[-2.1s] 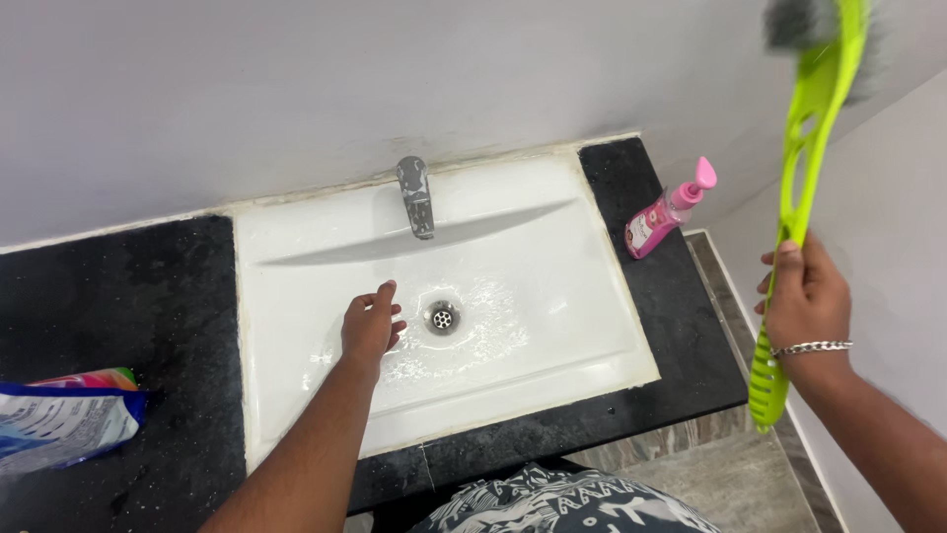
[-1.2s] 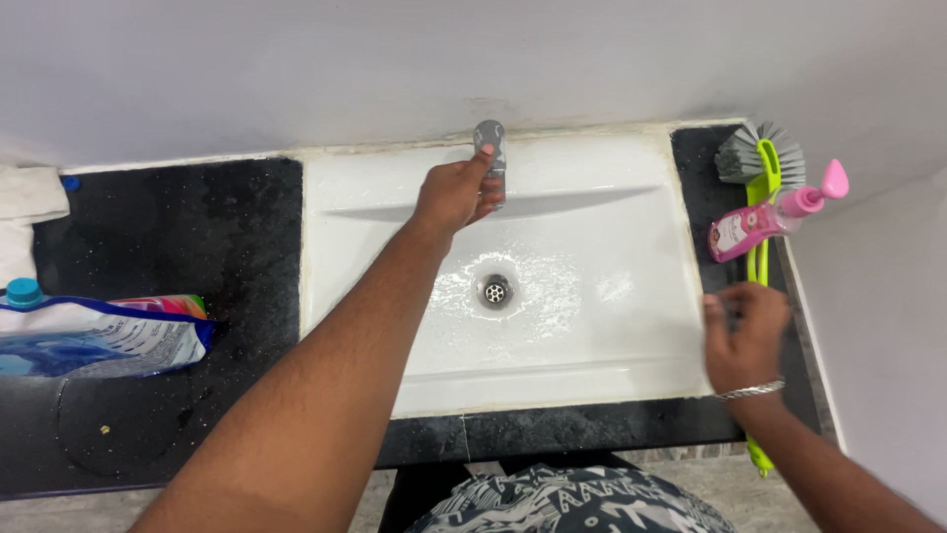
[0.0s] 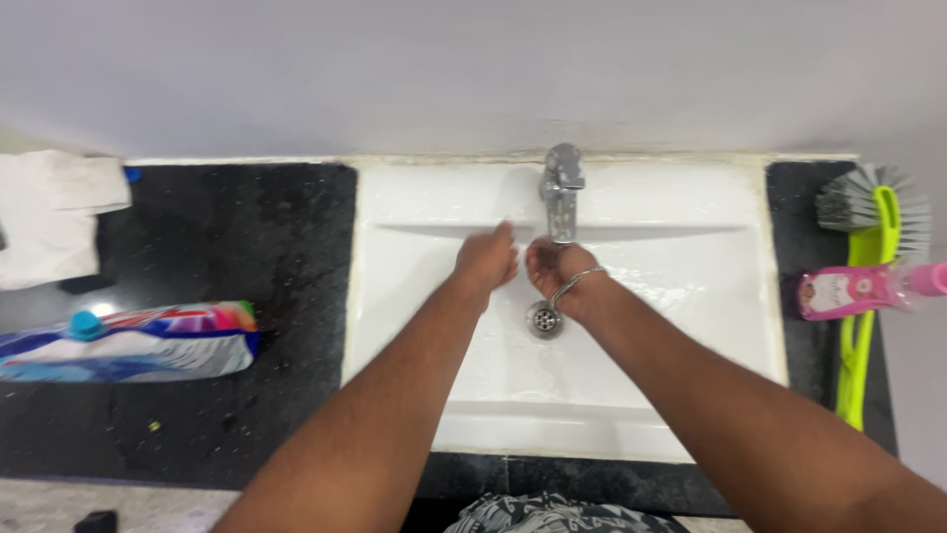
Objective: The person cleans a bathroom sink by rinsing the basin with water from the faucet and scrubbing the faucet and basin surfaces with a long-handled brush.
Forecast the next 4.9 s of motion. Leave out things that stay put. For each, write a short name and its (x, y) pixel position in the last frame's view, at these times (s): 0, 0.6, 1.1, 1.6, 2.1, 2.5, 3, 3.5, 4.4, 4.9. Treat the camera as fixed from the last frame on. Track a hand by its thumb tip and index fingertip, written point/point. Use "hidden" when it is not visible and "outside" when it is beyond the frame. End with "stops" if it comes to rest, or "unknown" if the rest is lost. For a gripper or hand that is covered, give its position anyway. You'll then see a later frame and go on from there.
left hand: (508, 219)/(518, 246) (559, 252)/(555, 251) (523, 240)/(526, 237) (549, 244)/(562, 244) (563, 248)/(563, 242) (531, 245)/(543, 248) (553, 245)/(566, 248) (565, 273)/(564, 254) (555, 254)/(557, 253) (544, 268)/(560, 267)
right hand: (544, 239)/(538, 242) (578, 242)/(564, 248) (546, 245)/(541, 248) (637, 166)/(627, 172) (609, 240)/(591, 250) (549, 255)/(544, 257) (602, 212)/(577, 219) (567, 254)/(551, 263) (586, 259)/(568, 267) (605, 226)/(595, 220)

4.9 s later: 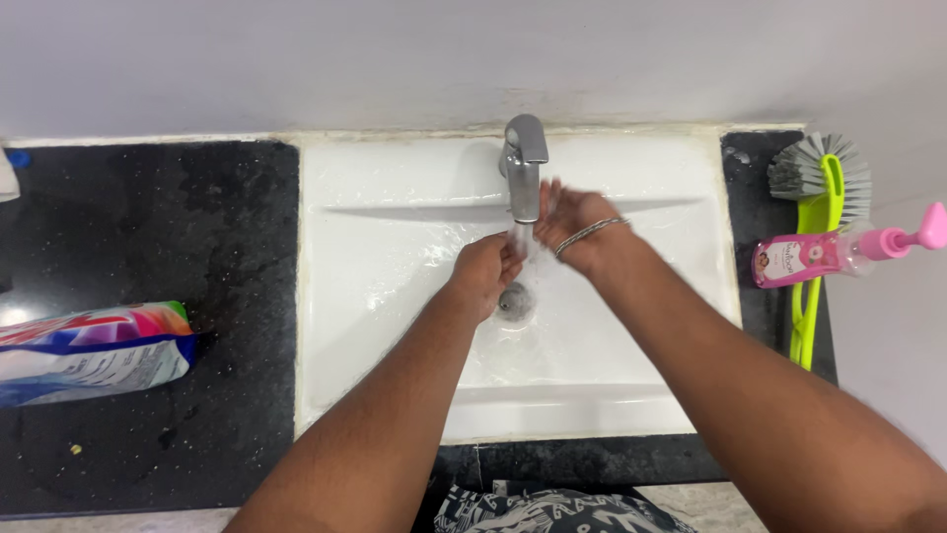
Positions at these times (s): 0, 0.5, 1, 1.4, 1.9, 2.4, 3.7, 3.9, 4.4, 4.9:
left hand: (502, 239)/(519, 238) (510, 229)/(499, 220) (454, 259)/(471, 259) (422, 270)/(437, 269) (420, 269)/(436, 268) (418, 273)/(434, 270) (494, 168)/(500, 172) (543, 139)/(528, 153) (538, 160)/(520, 159) (476, 165)/(487, 184)
right hand: (565, 193)/(555, 188) (546, 226)/(531, 233) (479, 228)/(468, 226) (527, 237)/(515, 238) (471, 212)/(464, 214) (538, 220)/(524, 218) (555, 245)/(535, 256) (522, 236)/(506, 239) (514, 224)/(496, 223) (551, 215)/(553, 217)

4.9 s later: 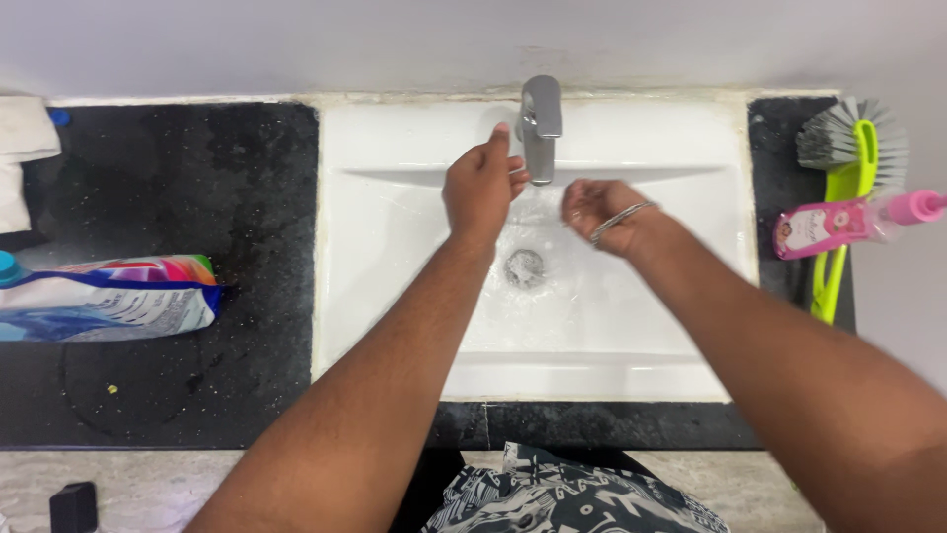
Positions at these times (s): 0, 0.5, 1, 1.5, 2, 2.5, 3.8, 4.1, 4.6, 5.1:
chrome faucet lever: (545, 105) (555, 100) (545, 104) (545, 104) (550, 104) (548, 105) (562, 98) (562, 98) (552, 99) (553, 98)
left hand: (503, 128)/(513, 149) (555, 98)/(553, 123) (497, 115)/(507, 150) (474, 150)/(490, 166) (557, 113)/(563, 127) (553, 117)/(558, 129) (348, 163)/(356, 164) (482, 137)/(470, 100) (538, 125)/(554, 100) (545, 127)/(558, 98)
right hand: (576, 184)/(578, 185) (714, 274)/(696, 287) (561, 179)/(539, 193) (539, 174)/(533, 176) (545, 168)/(528, 172) (533, 159)/(522, 166) (431, 255)/(417, 274) (563, 187)/(545, 188) (557, 171)/(533, 173) (535, 171)/(525, 173)

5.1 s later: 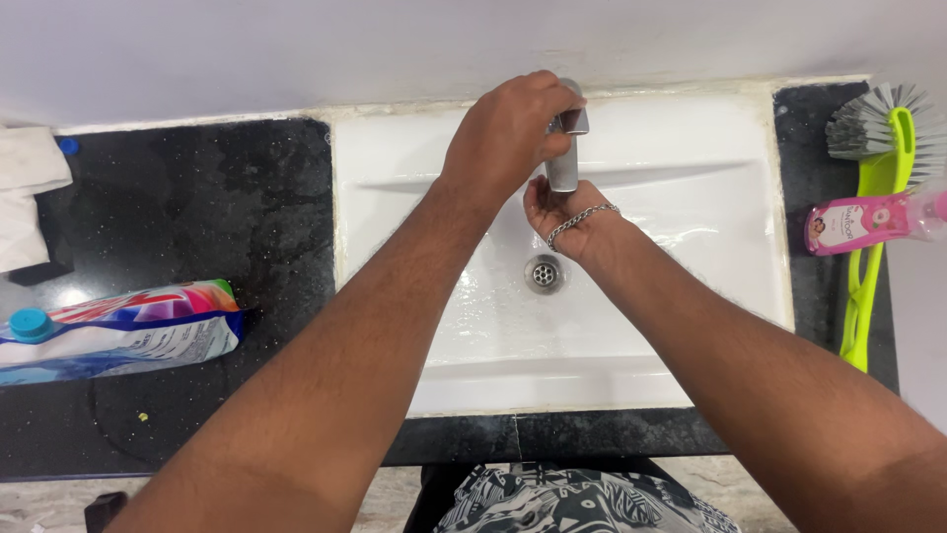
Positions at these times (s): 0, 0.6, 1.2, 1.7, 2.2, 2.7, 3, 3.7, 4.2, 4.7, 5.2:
left hand: (563, 138)/(577, 107) (534, 184)/(554, 185) (488, 180)/(494, 180) (390, 285)/(376, 294) (396, 251)/(395, 263) (385, 269)/(386, 269) (379, 269)/(383, 268) (383, 271)/(384, 260) (397, 269)/(397, 258) (421, 257)/(421, 246) (427, 258)/(433, 249)
right hand: (551, 177)/(541, 180) (581, 196)/(566, 193) (606, 201)/(589, 209) (575, 194)/(558, 204) (538, 172)/(536, 182) (465, 254)/(452, 264) (565, 178)/(557, 180) (547, 185)/(522, 191) (593, 168)/(595, 167) (559, 195)/(548, 194) (624, 183)/(602, 188)

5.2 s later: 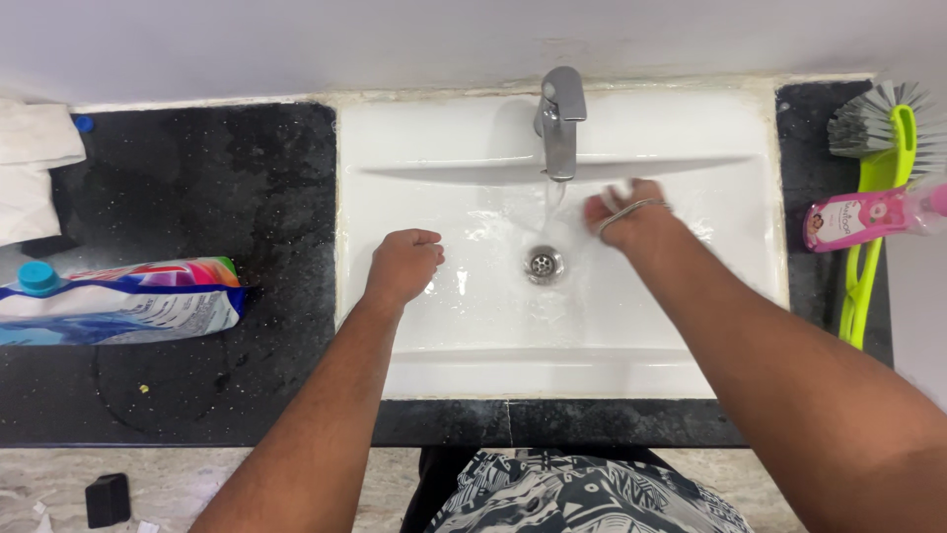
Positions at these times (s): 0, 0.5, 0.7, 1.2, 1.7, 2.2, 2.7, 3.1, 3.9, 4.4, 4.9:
left hand: (431, 250)/(437, 242) (400, 245)/(407, 234) (389, 244)/(391, 232) (390, 250)/(394, 236) (500, 207)/(514, 206) (550, 165)/(561, 167) (573, 180)/(574, 178) (531, 213)/(553, 196) (406, 223)/(406, 205) (404, 229)/(404, 212) (410, 242)/(410, 222)
right hand: (630, 182)/(608, 187) (535, 184)/(535, 188) (464, 240)/(452, 250) (569, 175)/(561, 178) (608, 178)/(615, 182) (639, 262)/(625, 278) (624, 222)/(614, 236) (583, 197)/(569, 202) (485, 202)/(473, 209) (554, 179)/(559, 182) (543, 208)/(531, 223)

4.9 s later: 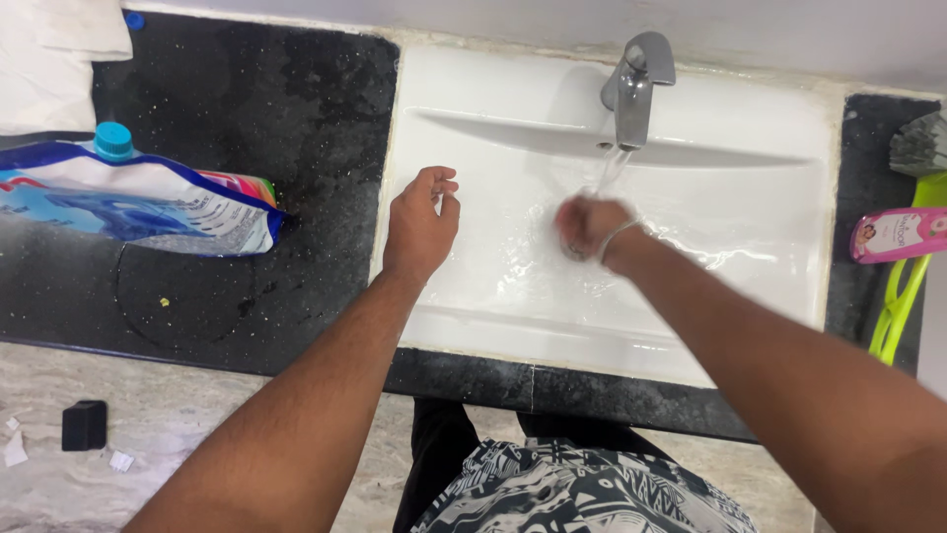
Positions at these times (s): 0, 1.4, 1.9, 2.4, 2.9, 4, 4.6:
left hand: (449, 199)/(450, 179) (448, 189)/(451, 169) (442, 190)/(446, 170) (442, 185)/(446, 165) (457, 184)/(460, 167) (617, 152)/(605, 164) (604, 90)/(597, 99)
right hand: (578, 189)/(565, 202) (633, 143)/(612, 154) (583, 156)/(586, 159) (596, 169)/(589, 177) (575, 164)/(594, 162) (644, 191)/(637, 195) (592, 149)/(585, 157)

